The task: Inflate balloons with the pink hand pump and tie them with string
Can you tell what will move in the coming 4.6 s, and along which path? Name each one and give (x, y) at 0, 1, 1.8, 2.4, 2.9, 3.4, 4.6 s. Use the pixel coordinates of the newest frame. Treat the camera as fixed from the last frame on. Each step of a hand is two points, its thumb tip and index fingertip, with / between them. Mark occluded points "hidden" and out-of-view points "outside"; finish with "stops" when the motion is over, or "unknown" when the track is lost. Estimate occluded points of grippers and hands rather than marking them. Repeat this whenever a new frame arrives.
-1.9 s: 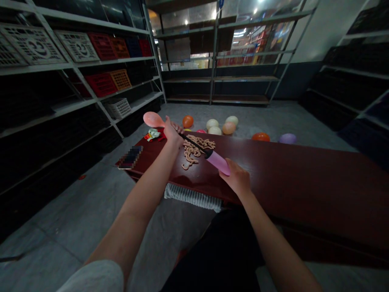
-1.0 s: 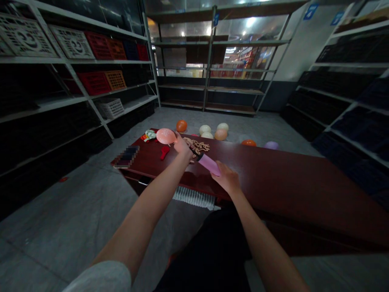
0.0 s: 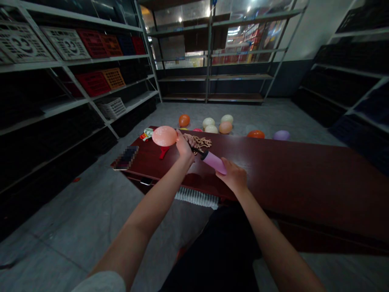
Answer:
peach balloon: (165, 136) (151, 126) (167, 137) (138, 127) (158, 130) (162, 141) (177, 133)
pink and black hand pump: (211, 160) (208, 159) (208, 161) (205, 161) (210, 159) (205, 161) (219, 157)
left hand: (177, 127)/(185, 141) (160, 115)/(168, 129) (185, 134)/(186, 144) (154, 118)/(160, 128) (170, 122)/(177, 135) (177, 135)/(181, 144) (192, 128)/(199, 141)

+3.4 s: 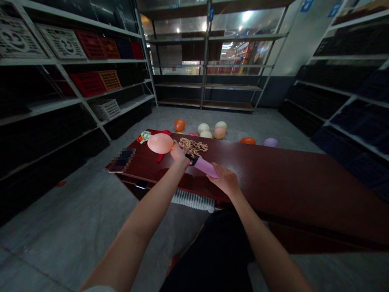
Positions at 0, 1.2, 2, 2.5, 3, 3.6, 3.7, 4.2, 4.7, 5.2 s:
peach balloon: (160, 144) (176, 137) (137, 133) (152, 119) (172, 133) (140, 131) (137, 125) (173, 125) (155, 137) (134, 127)
pink and black hand pump: (202, 165) (215, 160) (203, 165) (211, 160) (210, 160) (202, 165) (203, 164) (213, 158) (203, 163) (204, 164)
left hand: (175, 139)/(178, 148) (190, 133)/(196, 145) (156, 129)/(158, 136) (167, 113)/(173, 127) (189, 132)/(192, 143) (160, 127)/(160, 137) (156, 121)/(158, 132) (190, 123)/(193, 137) (172, 136)/(174, 143) (154, 122)/(159, 133)
right hand: (210, 174)/(211, 165) (219, 168)/(223, 162) (211, 172)/(214, 168) (215, 169)/(220, 165) (214, 170)/(218, 165) (210, 173)/(213, 169) (211, 171)/(213, 169) (216, 168)/(221, 164) (210, 172)/(213, 167) (211, 171)/(214, 167)

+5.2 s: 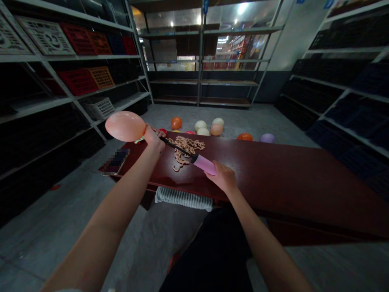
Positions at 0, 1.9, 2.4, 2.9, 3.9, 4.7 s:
peach balloon: (126, 127) (144, 126) (162, 136) (134, 137) (169, 125) (129, 123)
pink and black hand pump: (201, 162) (204, 159) (204, 159) (199, 164) (208, 157) (200, 162)
left hand: (148, 121)/(153, 131) (164, 122)/(168, 132) (181, 135)/(183, 143) (159, 134)/(159, 141) (189, 125)/(191, 139) (155, 123)/(154, 130)

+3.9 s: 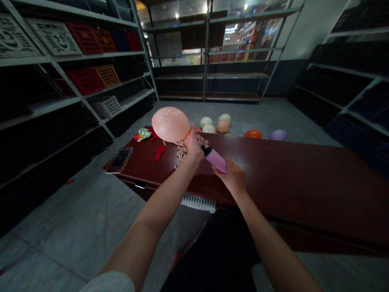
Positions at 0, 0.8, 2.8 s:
peach balloon: (171, 124) (131, 123) (148, 121)
pink and black hand pump: (213, 157) (204, 163) (210, 159)
left hand: (192, 123)/(195, 139) (157, 122)/(155, 130) (172, 122)/(175, 131)
right hand: (215, 165)/(222, 161) (210, 171)/(216, 165) (215, 167)/(221, 163)

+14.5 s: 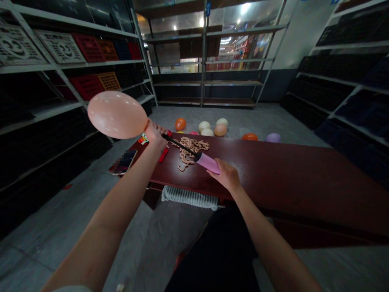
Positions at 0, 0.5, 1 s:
peach balloon: (117, 114) (164, 110) (160, 122)
pink and black hand pump: (204, 161) (215, 155) (208, 157)
left hand: (149, 115)/(154, 129) (188, 122)/(190, 131) (185, 128)/(184, 136)
right hand: (209, 169)/(214, 161) (217, 164)/(222, 156) (214, 166)/(217, 158)

